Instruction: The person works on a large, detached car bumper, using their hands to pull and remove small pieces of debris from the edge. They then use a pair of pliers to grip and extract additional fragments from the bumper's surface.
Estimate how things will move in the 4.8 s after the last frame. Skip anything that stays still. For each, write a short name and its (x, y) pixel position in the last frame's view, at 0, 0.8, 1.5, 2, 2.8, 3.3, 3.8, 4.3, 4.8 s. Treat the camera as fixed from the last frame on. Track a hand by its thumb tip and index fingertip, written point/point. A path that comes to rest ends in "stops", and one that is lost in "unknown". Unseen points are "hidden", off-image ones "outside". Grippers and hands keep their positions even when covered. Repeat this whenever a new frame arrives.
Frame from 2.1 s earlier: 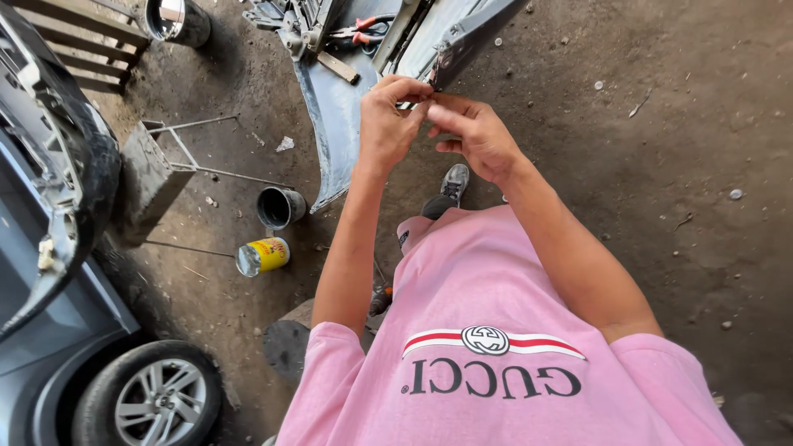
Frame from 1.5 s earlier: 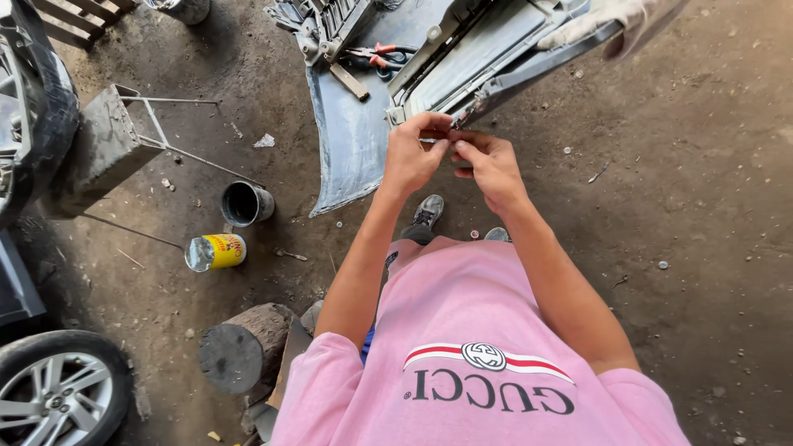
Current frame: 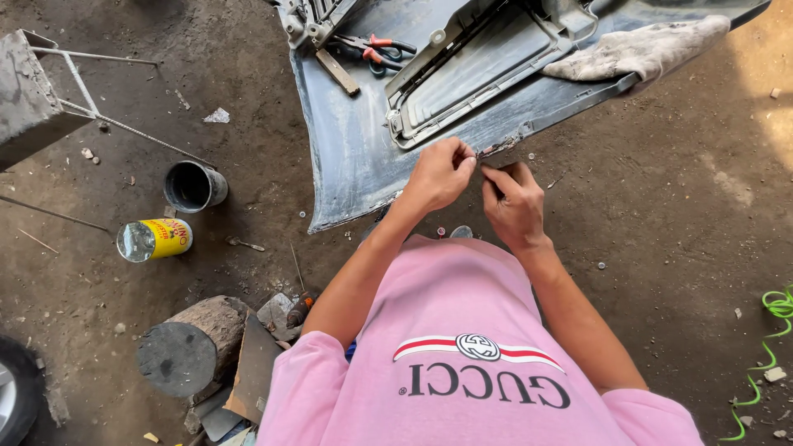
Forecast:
left hand: (472, 160)/(466, 159) (466, 153)/(461, 152) (460, 180)/(454, 178) (454, 157)/(461, 170) (472, 167)/(471, 172) (470, 173)/(464, 170) (470, 181)/(460, 177) (454, 159)/(456, 180) (461, 167)/(465, 170)
right hand: (487, 179)/(485, 166) (464, 177)/(461, 173) (460, 211)/(455, 207) (489, 210)/(483, 204) (492, 209)/(488, 202) (535, 162)/(536, 155) (511, 129)/(512, 114) (511, 134)/(508, 122) (507, 135)/(504, 124)

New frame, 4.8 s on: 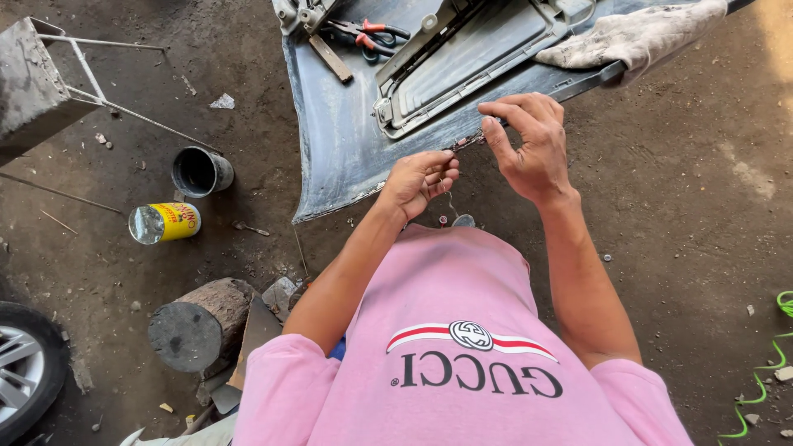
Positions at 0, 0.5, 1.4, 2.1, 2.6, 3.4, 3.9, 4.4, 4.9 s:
long-nose pliers with orange and black handles: (362, 33) (362, 33) (362, 33) (362, 33) (362, 33) (371, 53) (376, 43) (476, 2) (487, 208)
thin metal wire: (451, 198) (444, 195) hidden (425, 154) (427, 164) hidden hidden hidden (487, 134)
left hand: (446, 153)/(450, 156) (448, 154)/(448, 151) (440, 164)/(442, 157) (435, 166)/(440, 160) (447, 174)/(456, 163) (511, 224)/(520, 220) (496, 193)/(517, 184) (497, 142)/(511, 140) (502, 147)/(519, 139)
right hand: (485, 122)/(483, 110) (483, 125)/(482, 111) (478, 143)/(480, 130) (473, 148)/(475, 134) (479, 144)/(480, 116) (407, 86)/(397, 47) (408, 62)/(415, 50) (481, 109)/(486, 84) (463, 242)/(467, 233)

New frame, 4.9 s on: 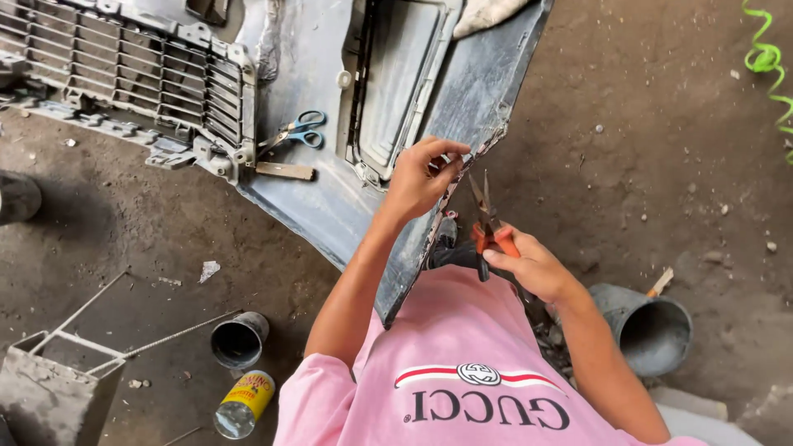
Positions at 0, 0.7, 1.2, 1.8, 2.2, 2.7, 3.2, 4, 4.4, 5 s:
long-nose pliers with orange and black handles: (488, 223) (476, 204) (468, 196) (469, 222) (522, 268) (507, 251) (532, 195) (498, 159) (492, 159) (517, 168)
left hand: (458, 165)/(466, 149) (462, 173)/(465, 164) (457, 172)/(463, 163) (455, 177)/(454, 169) (463, 182)/(469, 164) (469, 177)/(467, 172) (478, 165)/(474, 163) (476, 152)/(474, 148) stops
right hand: (489, 254)/(486, 243) (481, 230)/(480, 224) (480, 215)/(482, 216) (484, 253)/(480, 239) (525, 300)/(510, 266) (499, 274)/(488, 230) (530, 214)/(513, 185) (508, 163)/(497, 150) (506, 159)/(504, 153) (538, 172)/(529, 155)

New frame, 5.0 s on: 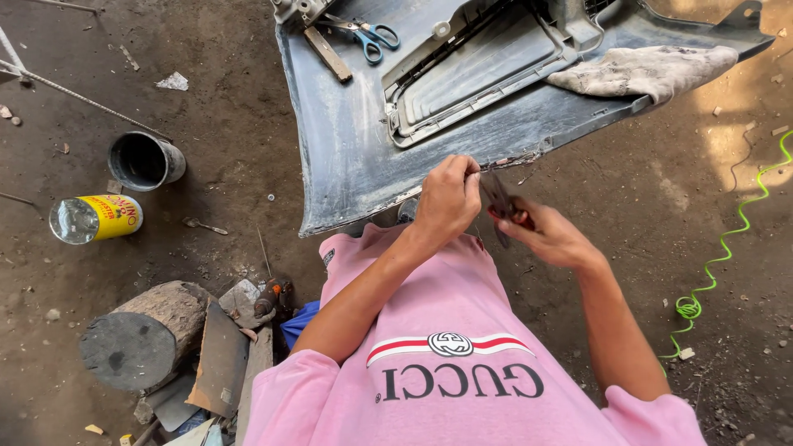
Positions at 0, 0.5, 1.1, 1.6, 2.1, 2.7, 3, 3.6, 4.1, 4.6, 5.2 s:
long-nose pliers with orange and black handles: (501, 204) (510, 234) (501, 219) (496, 193) (496, 187) (497, 193) (471, 187) (476, 182) (478, 188) (487, 199) (492, 195)
left hand: (475, 174)/(475, 171) (472, 170)/(470, 168) (472, 171)/(470, 169) (470, 172)/(469, 166) (473, 174)/(471, 168) (471, 175)/(472, 170) (456, 169)/(453, 164) (461, 165)/(460, 154) (462, 173)/(466, 156) (459, 162)/(455, 159) (457, 161)/(454, 158)
right hand: (500, 226)/(502, 210) (496, 249)/(489, 223) (489, 236)/(480, 220) (491, 208)/(480, 193) (488, 203)/(482, 195) (481, 208)/(488, 219) (470, 201)/(478, 187) (471, 199)/(460, 199) (477, 207)/(476, 207) (481, 212)/(486, 204) (485, 209)/(489, 197)

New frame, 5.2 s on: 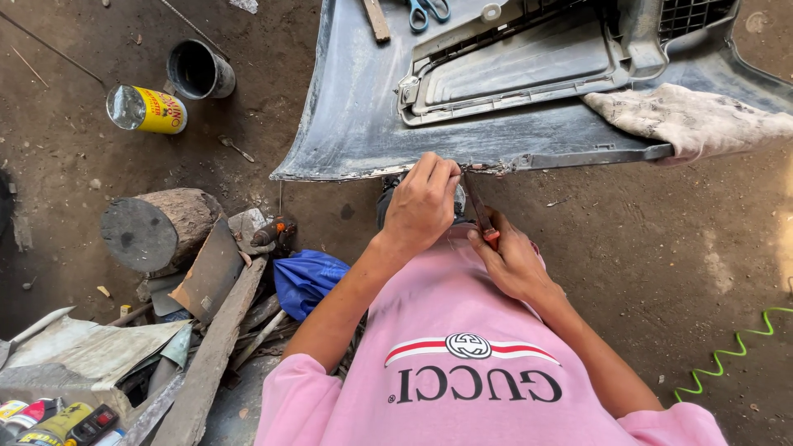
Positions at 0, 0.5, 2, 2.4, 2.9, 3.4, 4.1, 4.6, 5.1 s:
long-nose pliers with orange and black handles: (484, 222) (488, 219) (490, 217) (491, 217) (489, 219) (494, 215) (497, 217) (495, 216) (501, 219)
left hand: (456, 179)/(454, 175) (459, 181)/(458, 176) (451, 163)/(448, 163) (466, 182)/(465, 180) (462, 172)/(459, 172) (441, 162)/(439, 162) (456, 186)/(454, 184) (440, 183)/(441, 176) (472, 179)/(467, 177)

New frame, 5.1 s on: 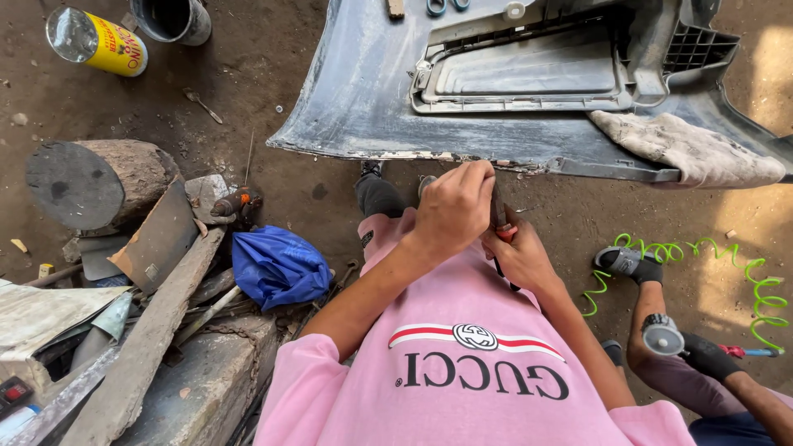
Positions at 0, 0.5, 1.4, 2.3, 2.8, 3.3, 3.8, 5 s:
left hand: (492, 179)/(486, 176) (478, 172)/(477, 174) (441, 189)/(450, 173) (474, 188)/(484, 154) (499, 182)/(496, 158) (478, 171)/(486, 151) (469, 182)/(476, 164) (486, 185)/(489, 154)
right hand: (483, 233)/(484, 227) (479, 234)/(477, 233) (477, 233)/(477, 234) (483, 240)/(480, 242) (484, 233)/(484, 233) (484, 234)/(482, 234) (480, 237)/(477, 238) (476, 237)/(475, 232)

